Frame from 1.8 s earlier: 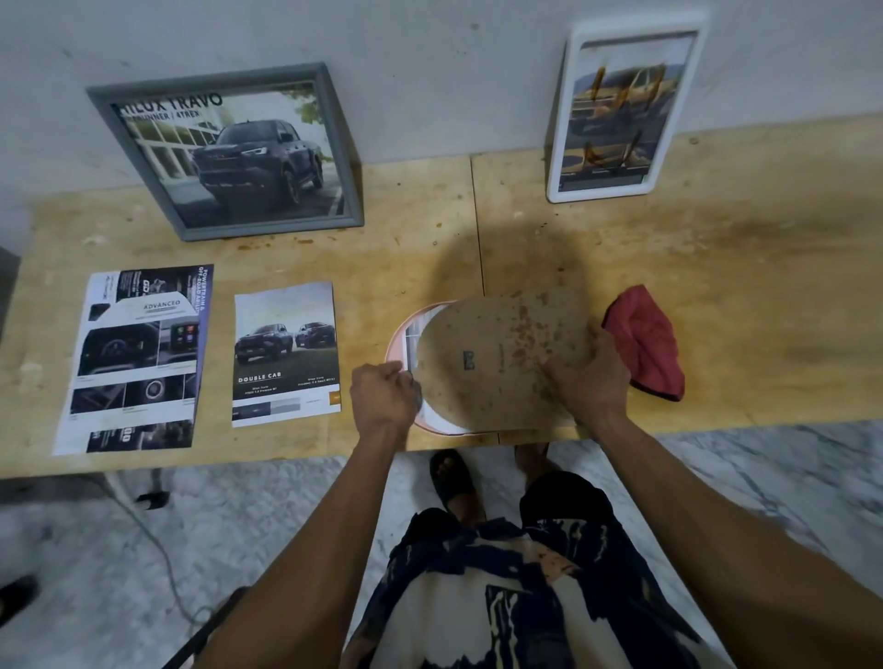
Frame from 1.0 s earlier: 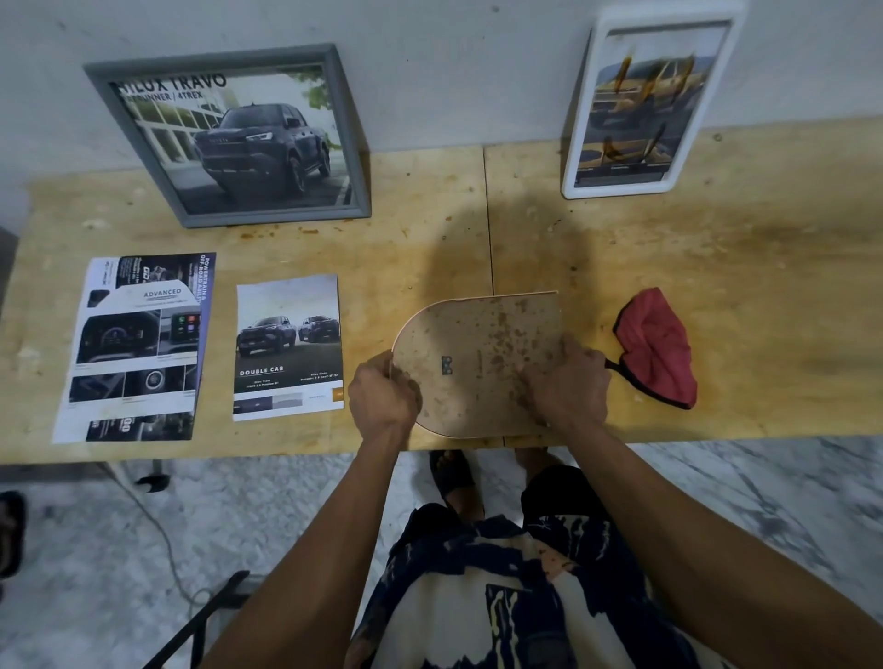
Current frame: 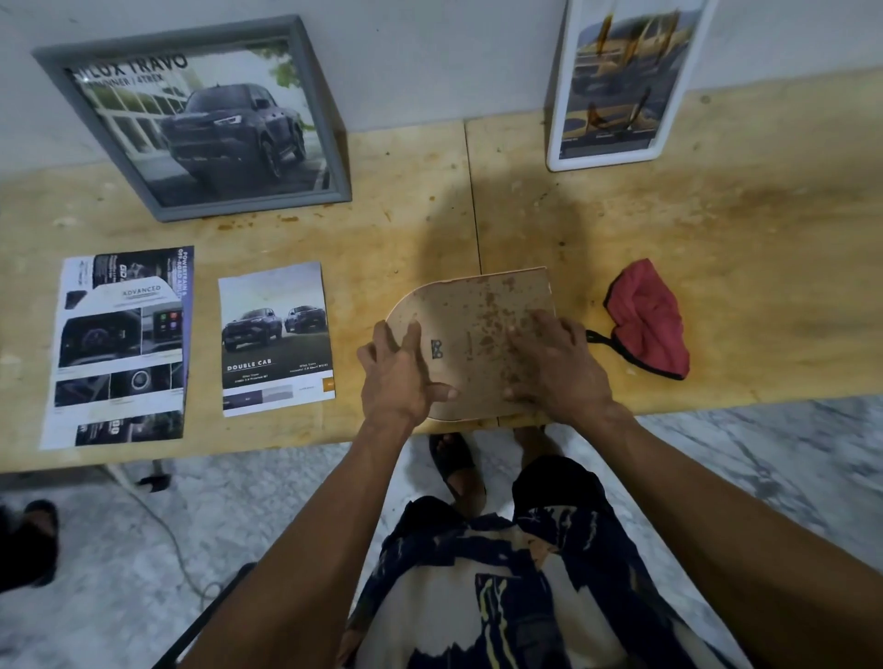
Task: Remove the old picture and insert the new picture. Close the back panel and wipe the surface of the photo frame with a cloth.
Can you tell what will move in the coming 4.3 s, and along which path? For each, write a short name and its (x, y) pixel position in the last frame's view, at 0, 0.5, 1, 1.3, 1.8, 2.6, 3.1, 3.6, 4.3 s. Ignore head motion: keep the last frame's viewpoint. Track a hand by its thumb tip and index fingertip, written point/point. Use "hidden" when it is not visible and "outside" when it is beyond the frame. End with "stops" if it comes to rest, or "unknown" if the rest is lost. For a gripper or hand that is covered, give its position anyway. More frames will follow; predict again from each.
pink arched photo frame: (469, 345) (471, 346) (471, 344) (472, 343) (472, 346) (456, 333) (459, 253) (476, 316) (483, 318)
arched brown back panel: (470, 345) (473, 346) (472, 344) (472, 343) (472, 346) (456, 330) hidden hidden hidden
left hand: (456, 391)/(416, 321) (456, 393)/(417, 324) (456, 393)/(415, 323) (456, 392)/(416, 322) (460, 392)/(394, 344) (390, 339)/(372, 341) (348, 253)/(351, 259) (416, 341)/(405, 329) (439, 352)/(421, 330)
right hand: (500, 395)/(509, 332) (512, 387)/(513, 332) (510, 364)/(517, 305) (511, 372)/(512, 297) (504, 383)/(509, 344) (483, 402)/(481, 367) (538, 241)/(543, 215) (544, 316)/(549, 299) (544, 327)/(543, 328)

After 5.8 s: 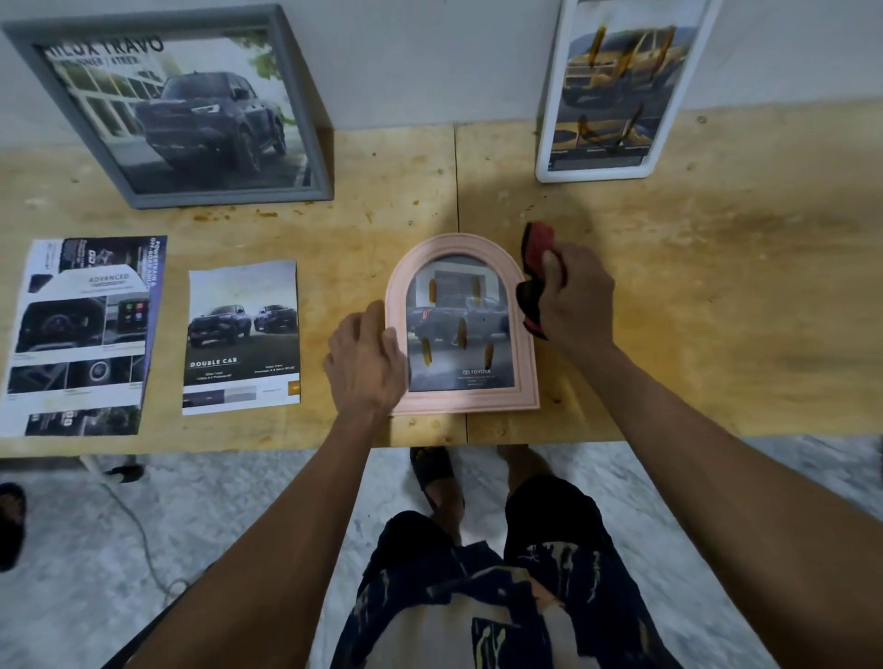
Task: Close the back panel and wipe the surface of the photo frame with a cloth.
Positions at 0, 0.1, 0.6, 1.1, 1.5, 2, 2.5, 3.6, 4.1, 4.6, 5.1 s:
red cloth: (535, 265) (507, 261) (464, 269) (423, 282) (416, 348) (443, 267) (436, 368) (481, 380) (477, 317) (459, 387) (476, 308)
right hand: (554, 253)/(550, 253) (525, 257)/(523, 252) (484, 302)/(477, 264) (440, 311)/(428, 283) (422, 372)/(417, 346) (451, 279)/(445, 259) (448, 384)/(438, 365) (499, 375)/(479, 385) (497, 343)/(498, 318) (467, 392)/(457, 380) (482, 343)/(494, 305)

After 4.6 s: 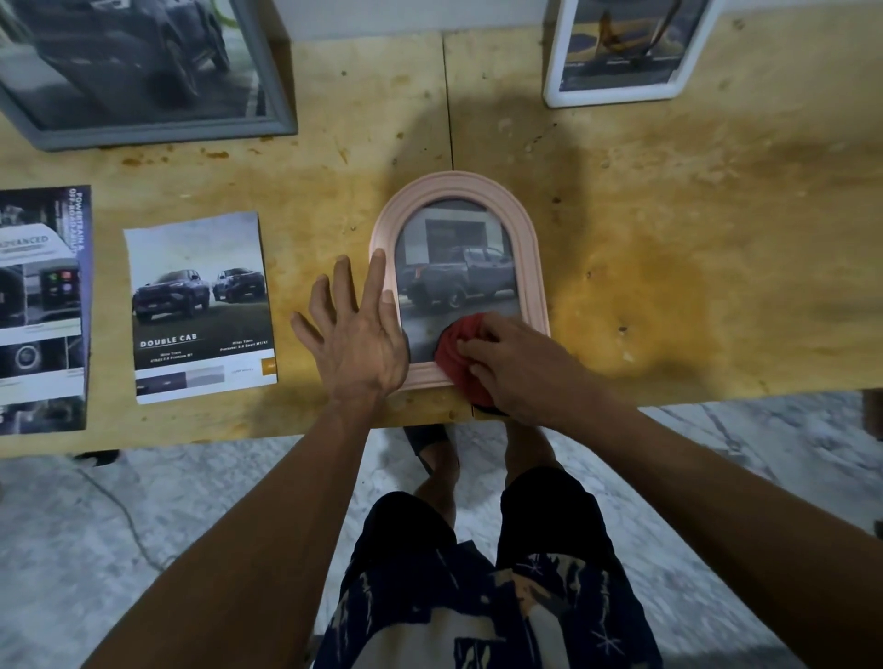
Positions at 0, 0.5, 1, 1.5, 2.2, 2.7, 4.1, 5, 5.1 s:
pink arched photo frame: (458, 281) (458, 282) (461, 281) (461, 280) (457, 284) (460, 286) (459, 288) (421, 219) (415, 168)
red cloth: (464, 356) (482, 263) (403, 263) (437, 293) (493, 334) (574, 292) (605, 327) stops
left hand: (384, 293)/(374, 253) (383, 294)/(374, 252) (380, 297)/(373, 262) (381, 295)/(373, 254) (380, 294)/(373, 255) (383, 294)/(375, 253) (383, 304)/(386, 307) (346, 230)/(313, 209) (333, 184)/(295, 162)
right hand: (473, 361)/(459, 347) (488, 304)/(500, 258) (409, 306)/(405, 260) (451, 330)/(440, 292) (515, 354)/(514, 361) (587, 287)/(590, 293) (541, 310)/(539, 308) (511, 230)/(527, 190) (506, 181)/(525, 141)

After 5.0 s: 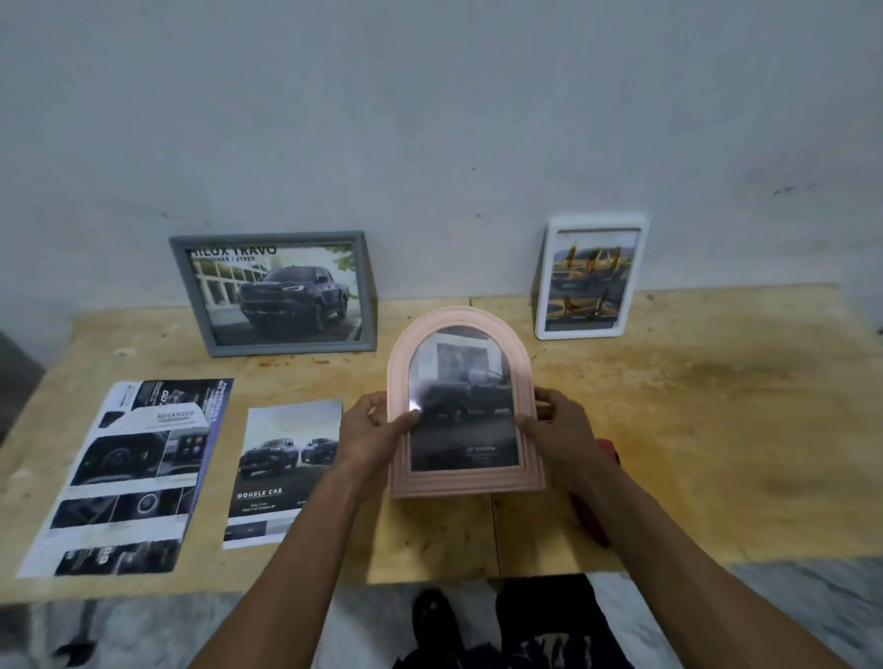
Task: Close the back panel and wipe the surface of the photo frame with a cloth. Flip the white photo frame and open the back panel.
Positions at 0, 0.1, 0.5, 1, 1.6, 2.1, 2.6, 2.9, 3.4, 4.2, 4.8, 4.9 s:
pink arched photo frame: (462, 404) (460, 374) (458, 287) (453, 270) stops
white rectangular photo frame: (589, 279) (589, 279) (589, 279) (589, 279) (589, 279) (589, 279) (589, 279) (589, 279) (568, 281) (499, 374) (436, 419) (431, 437)
rectangular brown back panel with stand: hidden hidden hidden hidden hidden hidden hidden hidden hidden hidden (449, 402) (429, 431)
yellow truck picture with safety brochure reverse: (589, 280) (589, 280) (589, 280) (589, 280) (589, 280) (589, 280) (589, 280) (589, 280) (571, 282) (502, 374) hidden hidden
left hand: (419, 409)/(396, 396) (414, 383)/(391, 370) (417, 299)/(399, 289) (419, 277)/(406, 272) (418, 282)/(404, 275) (417, 289)/(383, 282) (490, 361)/(481, 355) (537, 318)/(539, 317) (543, 277)/(544, 280) (451, 382)/(466, 385) (331, 411)/(360, 423) (346, 417)/(364, 435)
right hand: (521, 412)/(528, 388) (516, 384)/(525, 361) (507, 301)/(517, 287) (496, 280)/(508, 272) (494, 284)/(507, 275) (503, 289)/(515, 274) (603, 347)/(602, 338) (648, 321)/(643, 315) (633, 277)/(623, 281) (566, 361)/(554, 373) (497, 444)/(482, 422) (493, 460)/(476, 441)

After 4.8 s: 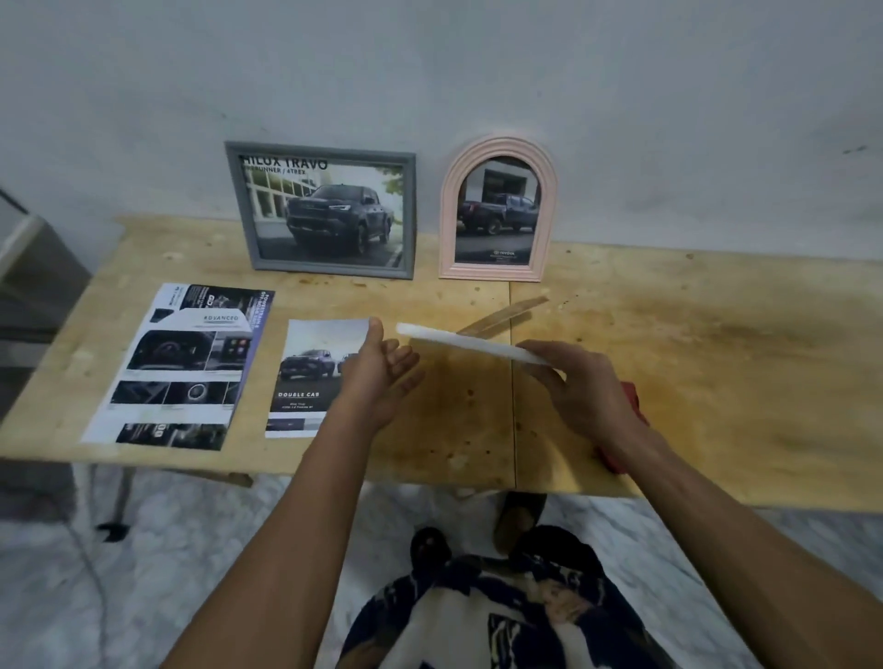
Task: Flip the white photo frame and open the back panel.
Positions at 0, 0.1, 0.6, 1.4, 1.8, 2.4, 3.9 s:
white rectangular photo frame: (473, 345) (466, 362) (479, 400) (481, 409) (482, 408) (478, 409) (535, 396)
rectangular brown back panel with stand: (494, 323) (470, 350) (479, 397) (482, 407) (483, 405) (481, 406) (454, 405)
left hand: (380, 321)/(403, 339) (393, 329)/(406, 350) (418, 424)/(420, 412) (441, 391)/(418, 366) (435, 384)/(422, 375) (435, 356)/(417, 357) (428, 416)/(396, 420)
right hand: (535, 365)/(524, 345) (529, 382)/(514, 363) (516, 439)/(542, 398) (503, 447)/(530, 405) (504, 441)/(536, 398) (503, 443)/(533, 400) (520, 448)/(535, 401)

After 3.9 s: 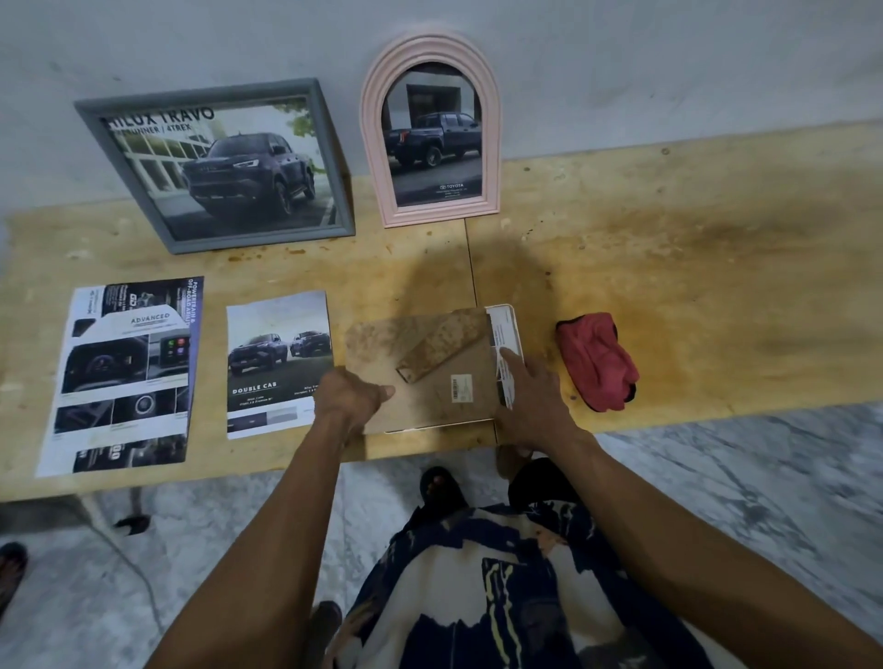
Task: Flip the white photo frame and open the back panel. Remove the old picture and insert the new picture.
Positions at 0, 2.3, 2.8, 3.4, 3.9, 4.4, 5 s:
white rectangular photo frame: (505, 345) (463, 357) (463, 357) (454, 364) (446, 368) (448, 369) (451, 381)
rectangular brown back panel with stand: (421, 370) (585, 255) (591, 252) stops
yellow truck picture with safety brochure reverse: (504, 339) (504, 339) (504, 339) (460, 359) (446, 366) (448, 365) (426, 381)
left hand: (395, 386)/(363, 394) (546, 276)/(540, 267) (556, 280)/(553, 270) (413, 350)/(392, 333) (397, 353)/(374, 327) (395, 333)/(389, 335) (383, 338)/(387, 346)
right hand: (495, 404)/(506, 351) (648, 260)/(660, 246) (639, 272)/(653, 251) (508, 360)/(508, 324) (496, 392)/(492, 341) (498, 395)/(491, 346) (494, 347)/(497, 306)

